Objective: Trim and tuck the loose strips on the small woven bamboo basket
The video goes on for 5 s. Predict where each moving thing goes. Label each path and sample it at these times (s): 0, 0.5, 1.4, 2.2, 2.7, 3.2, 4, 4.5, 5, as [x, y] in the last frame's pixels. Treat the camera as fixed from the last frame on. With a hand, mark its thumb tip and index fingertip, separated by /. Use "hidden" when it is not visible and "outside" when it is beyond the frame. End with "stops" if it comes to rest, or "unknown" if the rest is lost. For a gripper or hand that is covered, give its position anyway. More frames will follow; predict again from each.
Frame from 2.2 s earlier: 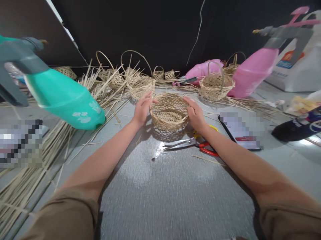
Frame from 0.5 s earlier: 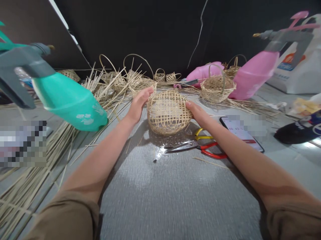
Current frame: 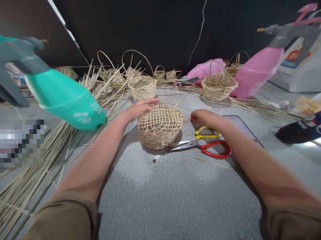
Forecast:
small woven bamboo basket: [160, 125] [163, 123] [156, 107] [157, 105] [157, 106] [158, 107] [159, 108] [162, 104] [162, 104]
thin bamboo strip: [185, 110] [186, 111] [185, 115] [189, 128] [185, 127] [185, 126] [184, 127] [190, 129] [189, 124]
left hand: [153, 110]/[161, 102] [159, 109]/[163, 100] [145, 98]/[146, 86] [146, 97]/[148, 86] [146, 98]/[149, 87] [147, 98]/[151, 90] [147, 99]/[153, 94] [149, 98]/[156, 94] [152, 100]/[156, 87]
right hand: [195, 122]/[193, 123] [195, 116]/[191, 117] [181, 114]/[179, 112] [178, 119]/[179, 119] [175, 119]/[176, 118] [175, 117]/[175, 117] [174, 117]/[175, 119] [177, 113]/[178, 116] [179, 115]/[181, 119]

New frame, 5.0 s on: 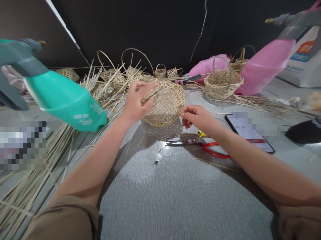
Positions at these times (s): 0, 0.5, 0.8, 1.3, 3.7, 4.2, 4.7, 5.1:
small woven bamboo basket: [164, 104] [159, 109] [159, 110] [154, 107] [147, 127] [148, 129] stops
thin bamboo strip: [192, 124] [190, 120] [190, 120] [185, 118] hidden hidden hidden hidden
long thin bamboo strip: hidden hidden hidden hidden hidden hidden [263, 93] [221, 109]
left hand: [152, 100]/[156, 86] [167, 105]/[156, 83] [167, 104]/[158, 85] [160, 101]/[147, 84] [160, 111]/[148, 102] [161, 112]/[150, 103] [161, 112]/[151, 104] [163, 113]/[152, 106]
right hand: [181, 115]/[183, 119] [178, 113]/[182, 118] [179, 114]/[183, 119] [179, 113]/[182, 117] [203, 103]/[201, 105] [249, 103]/[251, 105] [242, 104]/[242, 107] [228, 111]/[220, 111]

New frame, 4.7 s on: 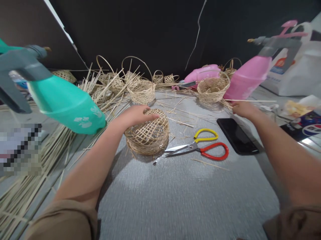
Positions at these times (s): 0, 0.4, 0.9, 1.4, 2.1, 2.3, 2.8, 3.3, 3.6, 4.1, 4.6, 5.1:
small woven bamboo basket: [147, 132] [149, 133] [148, 123] [147, 118] [143, 117] [142, 116] [145, 114] [147, 113] [148, 114] [148, 114] [149, 116] [150, 116]
long thin bamboo strip: [248, 101] [213, 113] [177, 84] [186, 114] [188, 125] [186, 124] [193, 134] [194, 137] [195, 140] [198, 151] [198, 153] [198, 150]
left hand: [160, 116]/[149, 108] [162, 117]/[151, 110] [159, 110]/[147, 100] [159, 111]/[150, 93] [151, 109]/[141, 94] [150, 108]/[140, 94] [147, 102]/[138, 91] [150, 105]/[141, 92] [154, 107]/[143, 91] [155, 107]/[143, 92] [151, 110]/[144, 93] [151, 109]/[144, 94]
right hand: [232, 110]/[232, 112] [219, 116]/[212, 116] [186, 98]/[183, 97] [187, 116]/[188, 119] [191, 127]/[188, 129] [192, 128]/[190, 130] [184, 132]/[184, 132] [184, 133]/[183, 134] [183, 137]/[182, 136] [171, 131]/[172, 131] [169, 135]/[170, 135] [172, 132]/[170, 132]

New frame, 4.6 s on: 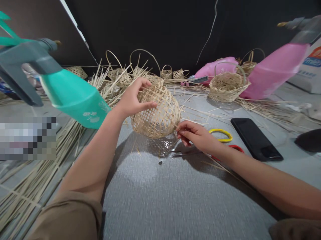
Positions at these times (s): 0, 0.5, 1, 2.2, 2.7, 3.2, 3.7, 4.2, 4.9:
small woven bamboo basket: [156, 112] [158, 112] [158, 112] [159, 119] [159, 121] [160, 114] [161, 114] [161, 114] [165, 117]
long thin bamboo strip: [210, 156] [209, 152] [209, 154] [212, 152] [218, 171] [220, 169] [218, 166] [216, 145] [203, 130]
left hand: [159, 106]/[151, 88] [159, 105]/[152, 88] [160, 105]/[151, 88] [171, 110]/[163, 90] [176, 120]/[166, 91] [176, 123]/[166, 82] [175, 124]/[166, 83] [178, 126]/[167, 84] [186, 127]/[170, 87]
right hand: [178, 133]/[178, 134] [180, 131]/[178, 131] [182, 135]/[180, 135] [183, 127]/[182, 127] [181, 131]/[182, 132] [182, 129]/[180, 127] [180, 128]/[180, 126] [184, 125]/[184, 124] [183, 119]/[192, 126]

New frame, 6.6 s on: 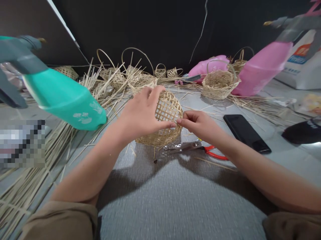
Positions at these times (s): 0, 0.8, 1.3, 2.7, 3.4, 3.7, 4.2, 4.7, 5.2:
small woven bamboo basket: [160, 119] [160, 119] [161, 117] [161, 116] [163, 117] [162, 117] [162, 117] [163, 118] [166, 119]
long thin bamboo strip: [193, 130] [191, 128] [190, 123] [191, 120] [188, 119] [187, 119] [189, 120] [189, 121] [186, 120]
left hand: [172, 125]/[164, 90] [173, 124]/[163, 91] [178, 123]/[162, 87] [177, 122]/[160, 86] [171, 115]/[163, 88] [171, 115]/[161, 87] [176, 117]/[161, 86] [176, 125]/[162, 87] [183, 126]/[166, 90]
right hand: [175, 120]/[190, 127] [175, 119]/[191, 127] [184, 119]/[187, 124] [188, 118]/[194, 124] [187, 120]/[195, 126] [187, 119]/[195, 126] [188, 119]/[197, 126] [189, 121]/[200, 129] [182, 118]/[205, 127]

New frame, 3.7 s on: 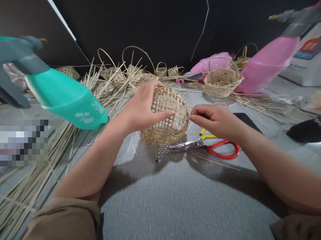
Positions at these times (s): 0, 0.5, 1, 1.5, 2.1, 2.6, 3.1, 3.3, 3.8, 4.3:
small woven bamboo basket: [164, 116] [164, 115] [164, 117] [168, 118] [170, 118] [170, 118] [168, 118] [167, 117] [165, 117] [164, 118]
left hand: [173, 114]/[162, 85] [178, 116]/[162, 84] [177, 124]/[163, 86] [185, 125]/[167, 88] [186, 125]/[167, 88] [188, 125]/[166, 88] [184, 123]/[165, 87] [182, 122]/[165, 87] [171, 115]/[164, 88] [167, 116]/[163, 91]
right hand: [189, 118]/[197, 125] [190, 117]/[199, 125] [191, 120]/[203, 127] [184, 117]/[207, 126] [192, 118]/[203, 127] [194, 119]/[199, 125] [197, 118]/[199, 124] [192, 117]/[195, 123] [187, 117]/[192, 119] [185, 119]/[191, 122]

